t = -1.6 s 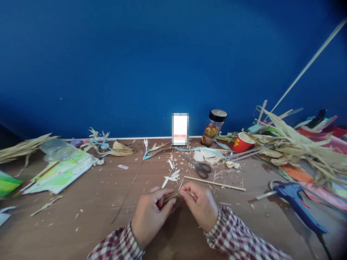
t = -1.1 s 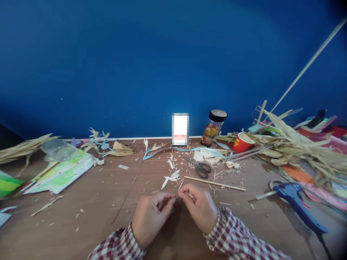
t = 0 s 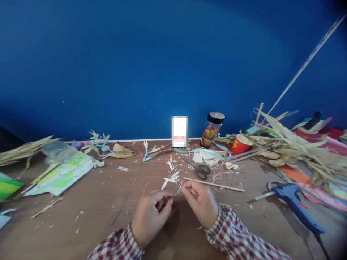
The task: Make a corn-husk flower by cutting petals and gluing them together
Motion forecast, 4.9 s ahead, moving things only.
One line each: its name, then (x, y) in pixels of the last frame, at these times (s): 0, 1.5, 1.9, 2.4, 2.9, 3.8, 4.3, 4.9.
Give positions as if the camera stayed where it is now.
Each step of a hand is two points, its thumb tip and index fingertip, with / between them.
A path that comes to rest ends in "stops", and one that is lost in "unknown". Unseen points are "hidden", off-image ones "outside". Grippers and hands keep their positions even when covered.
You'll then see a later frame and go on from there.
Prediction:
thin twisted corn-husk strip: (177, 194) (175, 196) (176, 199) (176, 197) (175, 200) (176, 196) (176, 197) (177, 202)
left hand: (171, 199)/(173, 198) (173, 195)/(173, 205) (176, 203)/(171, 206) (174, 198)/(174, 205) (177, 206)/(174, 205) (174, 199)/(171, 201) (174, 199)/(172, 200) (175, 202)/(180, 199)
right hand: (184, 189)/(182, 193) (184, 194)/(177, 194) (185, 194)/(177, 195) (185, 194)/(179, 194) (183, 196)/(177, 197) (182, 195)/(179, 195) (182, 197)/(180, 197) (179, 199)/(178, 201)

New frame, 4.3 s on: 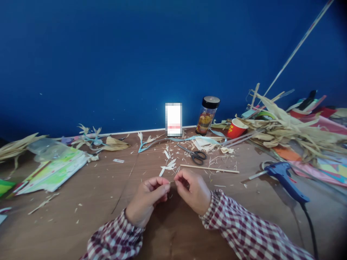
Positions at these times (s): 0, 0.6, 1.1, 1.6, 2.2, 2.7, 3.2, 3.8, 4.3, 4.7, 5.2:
thin twisted corn-husk strip: (172, 183) (174, 187) (174, 183) (173, 184) (174, 179) (173, 185) (175, 188) (175, 190) (176, 191) (176, 191) (174, 184)
left hand: (170, 185)/(169, 186) (171, 187)/(176, 185) (172, 187)/(174, 180) (172, 194)/(172, 194) (168, 184)/(168, 184) (173, 191)/(169, 190) (172, 189)/(176, 185) (167, 189)/(175, 184) (169, 191)/(176, 182) (171, 192)/(177, 181) (173, 186)/(173, 179)
right hand: (179, 182)/(176, 182) (175, 184)/(175, 187) (180, 180)/(177, 181) (180, 180)/(178, 181) (181, 175)/(180, 178) (176, 182)/(175, 185) (175, 185)/(175, 187) (175, 182)/(176, 186) (175, 178)/(175, 183) (176, 177)/(176, 183) (174, 180)/(174, 186)

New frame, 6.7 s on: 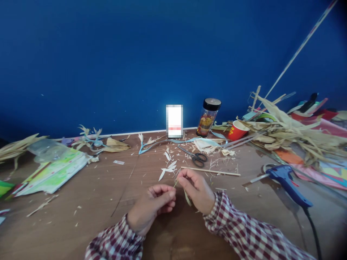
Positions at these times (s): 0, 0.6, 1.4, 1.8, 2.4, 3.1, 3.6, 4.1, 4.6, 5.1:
thin twisted corn-husk strip: (176, 184) (178, 184) (175, 187) (175, 185) (174, 182) (173, 187) (173, 187) (171, 190) stops
left hand: (175, 191)/(175, 192) (170, 187)/(173, 189) (172, 189)/(173, 194) (172, 189)/(171, 194) (169, 185)/(168, 186) (169, 196)/(176, 191) (171, 190)/(173, 190) (171, 187)/(167, 178) (171, 191)/(167, 173) (171, 188)/(164, 175)
right hand: (181, 177)/(179, 182) (184, 184)/(181, 181) (180, 185)/(179, 187) (182, 182)/(180, 184) (181, 180)/(181, 184) (175, 185)/(176, 191) (175, 186)/(178, 190) (176, 191)/(176, 193) (177, 190)/(177, 191) (176, 190)/(173, 193)

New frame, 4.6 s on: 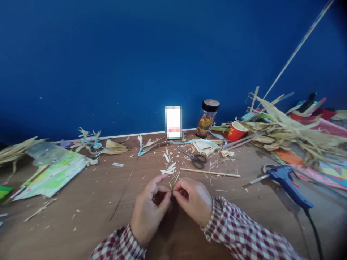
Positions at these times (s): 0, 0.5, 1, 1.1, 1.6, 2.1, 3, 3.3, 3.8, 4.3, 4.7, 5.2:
left hand: (170, 194)/(166, 175) (171, 191)/(164, 177) (169, 192)/(170, 189) (169, 194)/(173, 191) (170, 194)/(174, 190) (171, 195)/(173, 191) (164, 195)/(167, 189) (174, 197)/(177, 182) (172, 193)/(176, 191) (173, 195)/(176, 189) (170, 189)/(171, 191) (171, 191)/(173, 193)
right hand: (176, 192)/(177, 194) (175, 193)/(172, 195) (175, 190)/(175, 194) (174, 190)/(175, 193) (174, 190)/(174, 195) (174, 187)/(176, 192) (177, 185)/(177, 189) (177, 190)/(176, 193) (176, 188)/(175, 190) (176, 191)/(174, 193) (176, 189)/(172, 185) (178, 190)/(175, 191)

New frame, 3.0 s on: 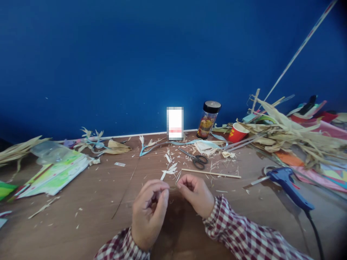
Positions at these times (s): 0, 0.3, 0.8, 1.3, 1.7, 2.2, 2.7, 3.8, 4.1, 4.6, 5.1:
left hand: (166, 195)/(169, 188) (176, 197)/(178, 182) (173, 193)/(177, 190) (174, 195)/(177, 189) (171, 188)/(173, 191) (173, 191)/(174, 193) (173, 190)/(175, 192) (174, 194)/(173, 193) (173, 194)/(173, 196) (173, 193)/(173, 195) (174, 190)/(173, 189)
right hand: (178, 184)/(179, 189) (178, 189)/(177, 192) (178, 188)/(177, 190) (177, 191)/(175, 192) (178, 189)/(173, 185) (180, 190)/(177, 191) stops

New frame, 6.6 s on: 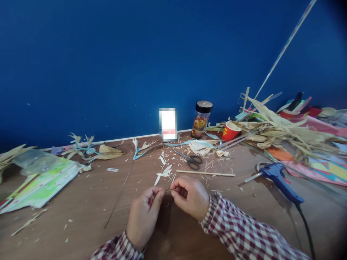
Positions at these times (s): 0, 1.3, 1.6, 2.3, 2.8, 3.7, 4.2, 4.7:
left hand: (164, 193)/(165, 192) (165, 196)/(166, 198) (167, 197)/(170, 189) (167, 196)/(169, 197) (167, 196)/(169, 199) (168, 193)/(166, 191) (165, 192)/(166, 187) (162, 189)/(164, 187)
right hand: (175, 193)/(173, 192) (174, 193)/(172, 195) (173, 192)/(171, 193) (173, 194)/(172, 195) (173, 195)/(172, 197) (172, 190)/(169, 191) (170, 192)/(166, 193) (170, 191)/(170, 188)

